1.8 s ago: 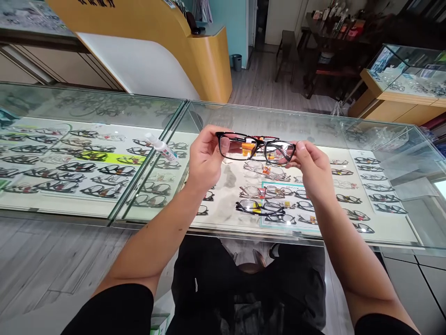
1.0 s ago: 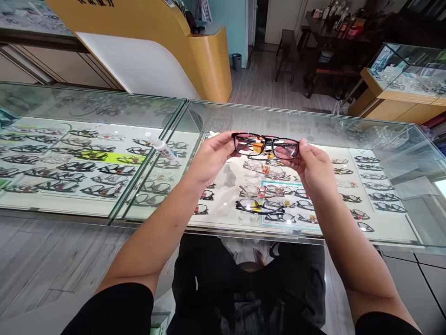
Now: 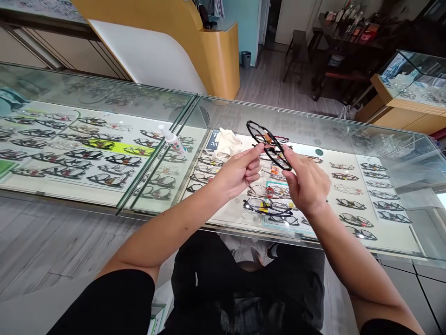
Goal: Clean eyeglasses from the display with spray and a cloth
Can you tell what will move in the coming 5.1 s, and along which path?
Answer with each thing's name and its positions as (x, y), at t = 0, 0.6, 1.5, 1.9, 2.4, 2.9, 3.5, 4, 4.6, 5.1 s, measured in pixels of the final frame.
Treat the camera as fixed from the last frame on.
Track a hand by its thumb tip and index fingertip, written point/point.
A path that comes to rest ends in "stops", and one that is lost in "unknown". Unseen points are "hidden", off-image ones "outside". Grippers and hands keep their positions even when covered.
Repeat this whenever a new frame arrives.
black-framed eyeglasses: (269, 145) (272, 145) (278, 182) stops
clear-framed eyeglasses: (273, 173) (273, 173) (273, 173) (273, 173) (282, 161) (292, 158) (280, 158) (278, 152) (282, 155) (282, 154)
left hand: (268, 143)/(265, 154) (272, 150)/(265, 155) (270, 182)/(267, 179) (273, 184)/(269, 179) (273, 163)/(271, 155) (280, 167)/(278, 164) (279, 162)/(274, 159) (272, 157)/(266, 159) (275, 162)/(268, 164) (277, 162)/(269, 163)
right hand: (279, 174)/(277, 153) (274, 172)/(269, 151) (295, 179)/(295, 181) (295, 173)/(293, 175) (300, 165)/(299, 166) (299, 163)/(301, 158) (279, 161)/(279, 165) (307, 148)/(305, 150) (302, 156)/(303, 156) (293, 160)/(296, 142)

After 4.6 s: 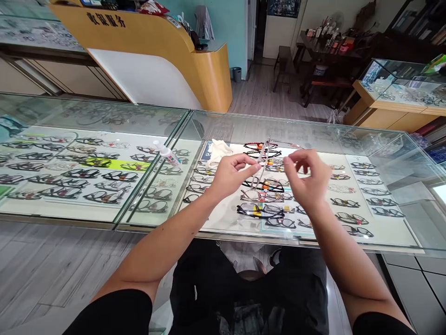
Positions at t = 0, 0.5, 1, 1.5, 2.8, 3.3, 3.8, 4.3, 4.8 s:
clear-framed eyeglasses: (265, 160) (266, 159) (227, 134) (260, 152) (289, 145) (300, 138) (294, 141) (276, 166) (272, 168)
small white spray bottle: (168, 154) (168, 154) (168, 154) (168, 154) (168, 145) (170, 130) (231, 149) (241, 153) (249, 154)
left hand: (263, 167)/(257, 169) (264, 167)/(258, 169) (231, 137)/(227, 144) (261, 160)/(257, 159) (177, 151)/(162, 139) (166, 114)/(183, 129) (211, 120)/(237, 159) (236, 132)/(247, 164) (259, 146)/(252, 166)
right hand: (285, 159)/(287, 160) (279, 164)/(282, 148) (276, 157)/(285, 157) (254, 174)/(257, 154) (283, 155)/(279, 150) (292, 150)/(286, 145) (290, 151)/(278, 154) (278, 163)/(264, 167) (271, 168)/(258, 174)

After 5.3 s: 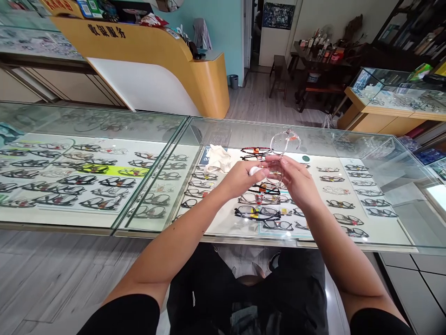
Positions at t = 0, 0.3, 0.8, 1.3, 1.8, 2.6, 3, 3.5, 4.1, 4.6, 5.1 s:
clear-framed eyeglasses: (280, 160) (281, 157) (270, 176) (269, 178) (288, 161) (301, 147) (286, 154) stops
small white spray bottle: (256, 171) (252, 163) (244, 159) (248, 164) (256, 172) (201, 135) (174, 152) (172, 155) (169, 160) stops
cream cleaning cloth: (218, 157) (218, 157) (218, 157) (218, 157) (218, 157) (218, 157) (218, 157) (218, 157) (221, 158) (223, 155) (217, 144)
left hand: (269, 169)/(259, 180) (266, 164)/(256, 167) (266, 173)/(243, 154) (269, 176)/(243, 155) (274, 182)/(251, 164) (216, 137)/(202, 130) (186, 155)/(183, 151) unknown
right hand: (280, 159)/(267, 160) (283, 158)/(269, 157) (279, 175)/(257, 179) (273, 178)/(252, 183) (297, 154)/(278, 150) (309, 147)/(290, 145) (288, 155)/(272, 157) stops

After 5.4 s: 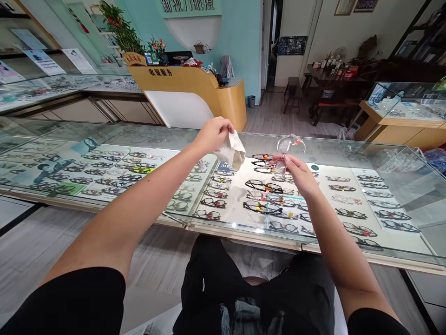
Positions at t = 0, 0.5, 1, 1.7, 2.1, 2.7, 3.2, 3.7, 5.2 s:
clear-framed eyeglasses: (284, 154) (285, 155) (283, 156) (276, 167) (276, 165) (280, 165) (277, 168) (270, 167) (276, 163)
cream cleaning cloth: (233, 149) (242, 145) (251, 162) (259, 173) (263, 173) (272, 157) (278, 151) (267, 157) (262, 161)
left hand: (226, 131)/(232, 134) (241, 133)/(241, 123) (262, 140)/(262, 140) (275, 151)/(266, 149) (276, 152)/(278, 154) (286, 147)/(277, 160) (277, 155)/(271, 159) (273, 159)/(270, 160) (259, 142)/(265, 152)
right hand: (284, 156)/(272, 159) (284, 156)/(272, 160) (285, 156)/(272, 160) (278, 167)/(266, 176) (279, 166)/(266, 177) (281, 165)/(268, 171) (277, 162)/(264, 170) (270, 168)/(260, 177) (280, 160)/(268, 165)

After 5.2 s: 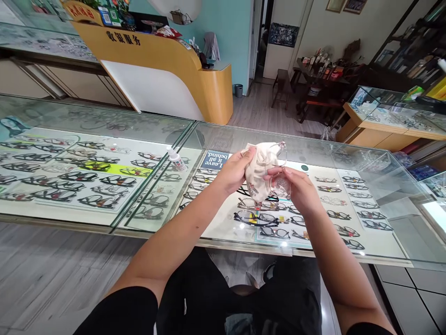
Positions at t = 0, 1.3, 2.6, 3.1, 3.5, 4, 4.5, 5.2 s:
clear-framed eyeglasses: (278, 172) (285, 164) (270, 175) (271, 175) (271, 175) (269, 177) stops
cream cleaning cloth: (261, 169) (263, 172) (256, 179) (261, 178) stops
left hand: (259, 146)/(262, 156) (263, 153)/(266, 165) (268, 159)/(269, 171) (275, 175)/(267, 177) (275, 175)/(267, 175) (266, 161)/(267, 163) (272, 166)/(264, 168) (273, 166)/(266, 168)
right hand: (283, 169)/(268, 174) (295, 167)/(277, 173) (274, 175)/(262, 184) (273, 177)/(265, 189) (272, 177)/(264, 188) (270, 181)/(262, 191) stops

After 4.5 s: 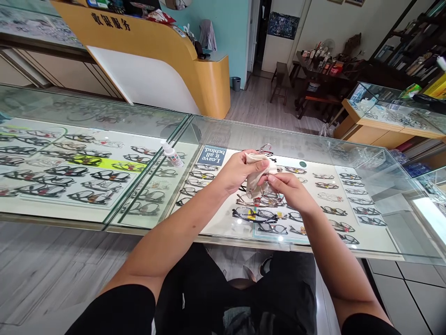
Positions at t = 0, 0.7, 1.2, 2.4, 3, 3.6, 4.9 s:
clear-framed eyeglasses: (267, 173) (267, 173) (271, 172) (265, 174) (288, 156) (280, 158) (283, 158)
cream cleaning cloth: (256, 173) (259, 173) hidden (257, 171) (264, 179) (266, 183) (270, 184)
right hand: (267, 177)/(259, 189) (267, 175)/(259, 188) (274, 172)/(263, 185) (266, 177)/(255, 185) (293, 158)/(275, 163) (283, 164)/(266, 168) (287, 164)/(269, 167)

